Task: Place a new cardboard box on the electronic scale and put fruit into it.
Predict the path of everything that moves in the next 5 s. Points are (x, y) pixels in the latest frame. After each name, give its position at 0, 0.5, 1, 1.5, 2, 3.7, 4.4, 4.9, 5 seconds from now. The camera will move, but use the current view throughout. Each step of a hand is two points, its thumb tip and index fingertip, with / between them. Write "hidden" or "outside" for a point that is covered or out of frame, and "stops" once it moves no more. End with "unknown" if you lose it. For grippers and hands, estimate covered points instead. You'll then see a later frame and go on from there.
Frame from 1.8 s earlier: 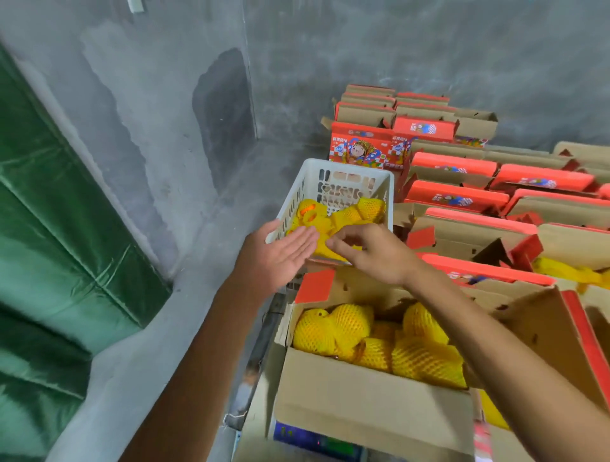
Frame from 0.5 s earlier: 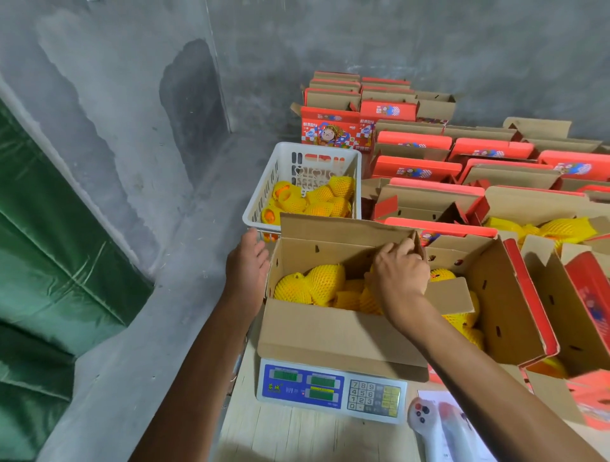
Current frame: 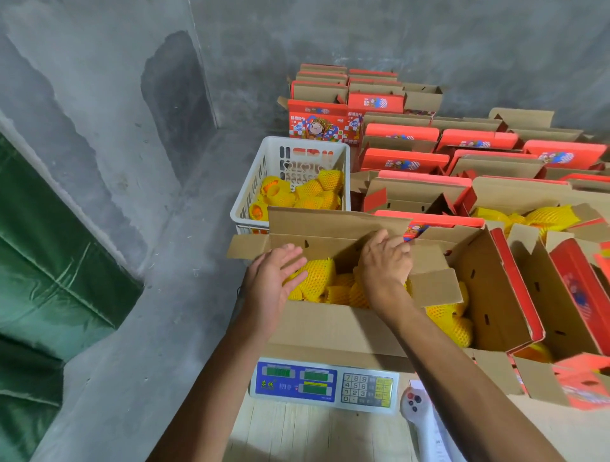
fruit in yellow foam net: hidden (373, 254) (373, 259) (368, 256) (333, 249) (278, 272) (270, 259) (253, 193) (245, 177)
fruit in yellow foam net: (362, 293) (362, 293) (362, 293) (362, 293) (362, 293) (351, 268) (319, 255) (300, 176) (304, 165)
left hand: (288, 252)/(295, 249) (284, 254)/(291, 251) (297, 257)/(306, 256) (291, 257)/(301, 255) (310, 247)/(318, 242) (253, 258)/(260, 247) (267, 243)/(255, 233) (222, 172)/(247, 175) (243, 157)/(232, 160)
right hand: (369, 258)/(385, 243) (351, 267)/(387, 243) (355, 264)/(389, 245) (351, 268)/(388, 245) (322, 244)/(329, 245) (341, 254)/(347, 253) (318, 218)/(305, 223) (299, 145)/(292, 156) (298, 137)/(296, 150)

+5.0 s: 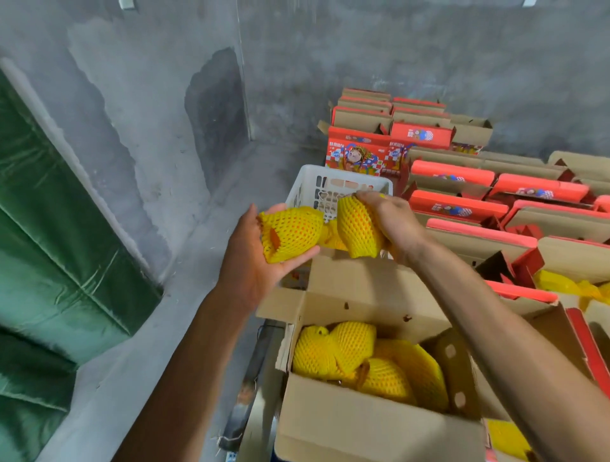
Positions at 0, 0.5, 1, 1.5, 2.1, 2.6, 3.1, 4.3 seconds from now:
fruit in yellow foam net: (291, 233) (310, 228) (317, 244) (313, 251) stops
fruit in yellow foam net: (359, 226) (352, 235) (341, 260) stops
fruit in yellow foam net: hidden hidden (313, 226) (313, 226) (313, 226) (308, 226) (322, 209) (324, 350)
left hand: (294, 216)/(278, 210) (315, 216)/(315, 215) (331, 242)/(323, 235) (317, 232)/(318, 235) (296, 230)/(299, 228) (303, 222)/(306, 220) (320, 226)/(306, 202) (341, 371)/(314, 314)
right hand: (354, 191)/(349, 203) (326, 216)/(340, 223) (333, 242)/(338, 228) (323, 244)/(335, 236) (338, 238)/(343, 222) (312, 242)/(307, 225) (317, 201)/(326, 194) (361, 381)/(378, 349)

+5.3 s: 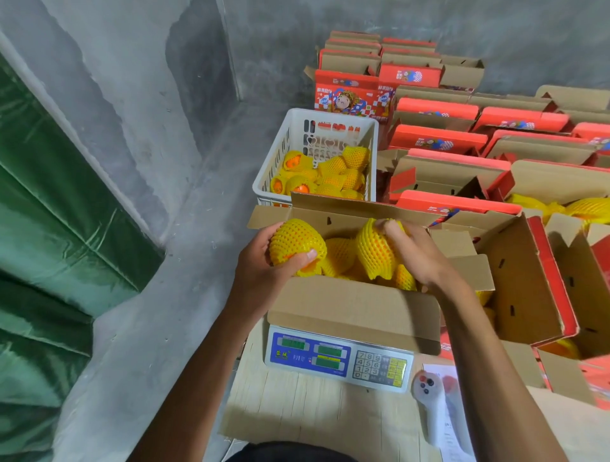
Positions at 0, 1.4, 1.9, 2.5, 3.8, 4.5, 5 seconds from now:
red cardboard fruit box: (357, 271) (357, 271) (357, 271) (357, 271) (357, 271) (343, 274) (352, 278)
fruit in yellow foam net: (297, 246) (335, 254) hidden hidden hidden hidden hidden
fruit in yellow foam net: (378, 250) (391, 253) (374, 242) (318, 121) hidden hidden hidden
left hand: (309, 253)/(290, 223) (362, 258)/(351, 238) (353, 255)/(347, 230) (319, 154)/(303, 153) (336, 182)/(339, 176) (367, 349)/(363, 276) (363, 302)/(366, 291)
right hand: (382, 221)/(371, 229) (388, 225)/(385, 235) (368, 213)/(369, 228) (295, 130)/(316, 115) (334, 205)/(343, 201) (382, 223)/(371, 208) (395, 236)/(373, 210)

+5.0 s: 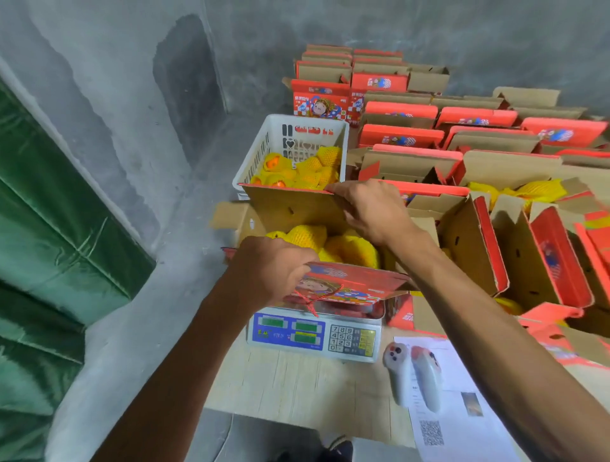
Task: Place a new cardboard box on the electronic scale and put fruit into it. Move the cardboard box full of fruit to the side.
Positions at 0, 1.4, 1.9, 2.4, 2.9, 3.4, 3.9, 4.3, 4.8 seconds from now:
red cardboard fruit box: (319, 255) outside outside outside stops
left hand: (314, 258)/(319, 252) outside outside outside outside outside outside outside outside
right hand: (341, 206)/(324, 186) outside outside outside outside outside outside outside outside

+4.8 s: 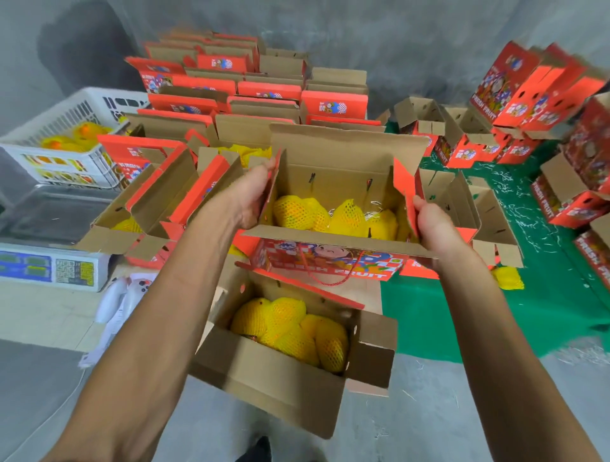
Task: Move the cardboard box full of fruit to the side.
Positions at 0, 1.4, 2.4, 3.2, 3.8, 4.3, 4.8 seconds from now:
red cardboard fruit box: (291, 335) (291, 335) (291, 335) (289, 334) (327, 325) (321, 317) (305, 301)
red cardboard fruit box: (335, 214) (112, 296) (147, 301) stops
left hand: (279, 158)/(300, 185) (19, 242)/(61, 264) (123, 262)/(133, 258) (268, 358)/(285, 348) (293, 314)/(301, 320) (284, 298)/(278, 308) (264, 269)/(262, 268)
right hand: (410, 195)/(400, 211) (187, 273)/(192, 282) (195, 274)/(200, 262) (290, 292)/(287, 281) (363, 280)/(369, 282) (368, 275)/(368, 281) (353, 261)/(350, 268)

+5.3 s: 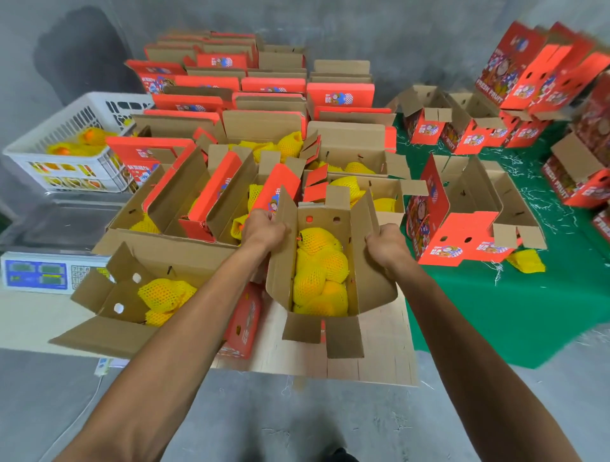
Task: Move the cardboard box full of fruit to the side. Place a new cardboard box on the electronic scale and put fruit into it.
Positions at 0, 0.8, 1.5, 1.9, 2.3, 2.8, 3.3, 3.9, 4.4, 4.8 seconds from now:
red cardboard fruit box: (322, 271) (311, 265) (306, 270) (325, 252) stops
red cardboard fruit box: (172, 300) (172, 300) (172, 300) (172, 300) (166, 307) (143, 310) outside outside (15, 183) (15, 180)
left hand: (287, 226)/(275, 231) (281, 218)/(278, 222) (258, 224)/(268, 226) (175, 256)/(181, 258) (168, 336)/(162, 338) (132, 338)/(124, 351) outside outside (2, 198)/(7, 201) (6, 194)/(10, 199)
right hand: (371, 232)/(371, 236) (353, 224)/(348, 230) (280, 234)/(286, 222) (190, 248)/(197, 235) (189, 252)/(195, 249) (164, 244)/(170, 243) (13, 221)/(19, 219) outside (29, 131)/(38, 131) (26, 129)/(35, 127)

